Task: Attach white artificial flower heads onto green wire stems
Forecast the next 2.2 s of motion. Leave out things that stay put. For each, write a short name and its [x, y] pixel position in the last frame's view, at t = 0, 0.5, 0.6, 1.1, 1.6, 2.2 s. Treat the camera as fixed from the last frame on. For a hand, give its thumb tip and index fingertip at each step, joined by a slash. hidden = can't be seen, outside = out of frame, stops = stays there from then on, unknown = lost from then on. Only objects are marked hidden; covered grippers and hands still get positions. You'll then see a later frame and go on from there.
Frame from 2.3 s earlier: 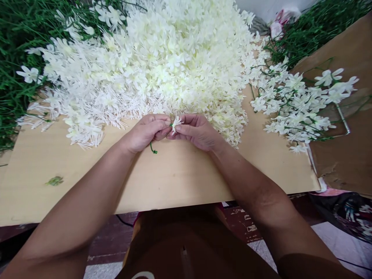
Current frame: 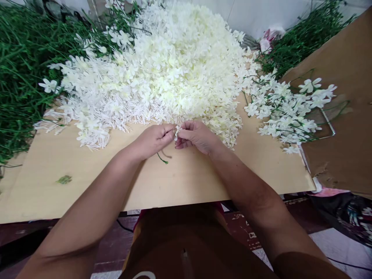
green wire stem: [159, 153] [147, 148] stops
white artificial flower head: [177, 133] [168, 137] stops
white artificial flower head: hidden hidden hidden hidden [170, 120] [174, 129]
left hand: [177, 134]/[170, 143] [134, 112]/[135, 119] [133, 112]/[135, 116] [140, 113]/[143, 113] [168, 118]/[165, 118] [178, 130]/[168, 122]
right hand: [173, 137]/[180, 134] [172, 121]/[170, 126] [155, 119]/[151, 119] [161, 98]/[157, 101] [172, 117]/[175, 119] [162, 136]/[169, 134]

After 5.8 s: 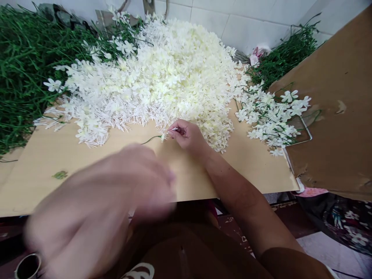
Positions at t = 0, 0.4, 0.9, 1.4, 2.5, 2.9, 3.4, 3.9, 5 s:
green wire stem: [145, 142] [145, 142] [145, 142] [145, 142] [145, 142] [145, 142] [121, 167] [145, 147] [156, 143]
white artificial flower head: [163, 136] [163, 136] [163, 136] [163, 136] [163, 136] [153, 144] [140, 155] [162, 141] [162, 155]
white artificial flower head: [174, 129] [176, 124] [171, 118] [174, 121] [175, 121] [177, 123] [175, 125] [176, 125] [170, 127]
left hand: [147, 151]/[160, 146] [158, 120]/[161, 120] [174, 111]/[163, 114] [180, 115]/[170, 118] [179, 121]/[171, 120] [161, 142]/[161, 145] [119, 176]/[134, 163] [146, 145]/[143, 147] [168, 131]/[163, 135]
right hand: [168, 131]/[169, 134] [173, 126]/[172, 127] [173, 118]/[177, 119] [173, 121]/[176, 123] [171, 117]/[180, 123] [171, 122]/[180, 123] [171, 126]/[180, 125] [168, 125]/[177, 126] [171, 127]/[174, 131]

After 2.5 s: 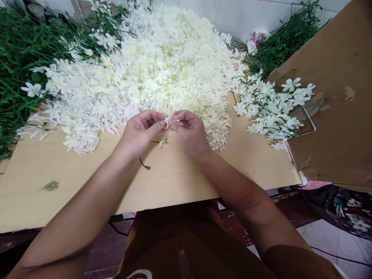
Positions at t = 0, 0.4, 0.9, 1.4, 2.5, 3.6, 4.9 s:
green wire stem: [141, 159] [141, 159] [108, 178] [133, 152] [147, 152] [143, 153] [142, 152]
white artificial flower head: [163, 143] [149, 150] [133, 159] [155, 144] [157, 158] stops
white artificial flower head: [168, 122] [170, 123] [169, 126] [169, 126] [164, 128] stops
left hand: [172, 121]/[164, 120] [155, 145]/[156, 148] [112, 183]/[127, 170] [139, 149]/[136, 151] [162, 132]/[157, 136] [161, 132]/[159, 136] [165, 130]/[161, 137]
right hand: [162, 118]/[174, 123] [163, 122]/[174, 123] [163, 127]/[174, 125] [160, 127]/[171, 126] [165, 127]/[168, 131] [160, 132]/[166, 132] [161, 129]/[165, 128]

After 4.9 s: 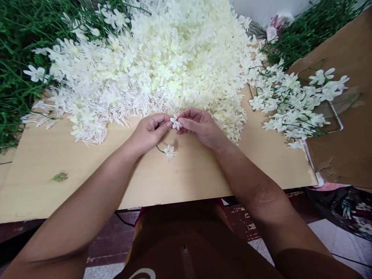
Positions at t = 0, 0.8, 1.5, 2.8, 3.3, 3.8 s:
left hand: [179, 123]/[173, 130] [179, 123]/[173, 131] [180, 123]/[175, 131] [178, 123]/[174, 132] [178, 125]/[173, 135] [172, 127]/[167, 135]
right hand: [177, 121]/[178, 120] [176, 124]/[177, 121] [177, 125]/[178, 121] [172, 126]/[179, 124] [170, 130]/[179, 126] [168, 132]/[180, 128]

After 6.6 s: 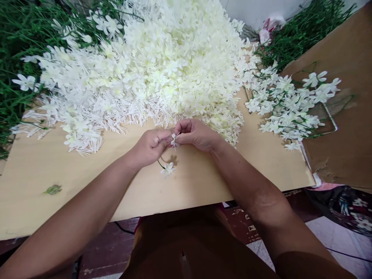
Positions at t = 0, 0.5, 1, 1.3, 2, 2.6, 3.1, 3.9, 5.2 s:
green wire stem: [159, 160] [163, 144] hidden hidden hidden hidden hidden hidden hidden
white artificial flower head: [174, 139] [184, 135] hidden hidden hidden hidden hidden hidden hidden
white artificial flower head: hidden hidden hidden hidden [171, 118] [166, 124] [165, 124] [166, 124] [167, 122]
left hand: [182, 139]/[168, 149] [175, 126]/[169, 142] [181, 131]/[176, 142] [165, 115]/[163, 129] [168, 122]/[167, 114] [173, 124]/[168, 122] [166, 121]/[168, 120] [173, 121]/[164, 123] [167, 121]/[165, 118]
right hand: [173, 145]/[177, 137] [179, 138]/[189, 133] [253, 106]/[251, 100] [174, 126]/[172, 124] [175, 120]/[173, 115] [168, 124]/[169, 125] [183, 112]/[178, 119] [172, 126]/[172, 132] [172, 122]/[171, 129]

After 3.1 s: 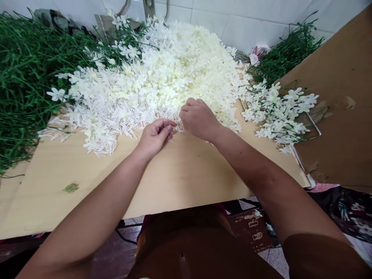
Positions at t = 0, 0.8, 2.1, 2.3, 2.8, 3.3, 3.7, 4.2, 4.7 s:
white artificial flower head: [173, 129] [175, 129] [175, 127] [175, 128] [175, 130] [177, 137] [171, 139] [196, 118] [184, 135]
green wire stem: hidden hidden hidden hidden hidden hidden hidden [180, 127] [170, 139]
left hand: [174, 127]/[176, 126] [181, 127]/[173, 129] [174, 127]/[173, 124] [180, 131]/[174, 126] [180, 130]/[171, 128] [83, 104]/[77, 97] [23, 64]/[12, 81] [163, 129]/[165, 131] [171, 120]/[165, 123]
right hand: [188, 119]/[184, 125] [181, 130]/[180, 136] [180, 127]/[179, 133] [177, 129]/[177, 133] [171, 132]/[176, 127] [175, 136]/[179, 136] [169, 142]/[174, 142] [195, 119]/[196, 120] [183, 140]/[185, 135]

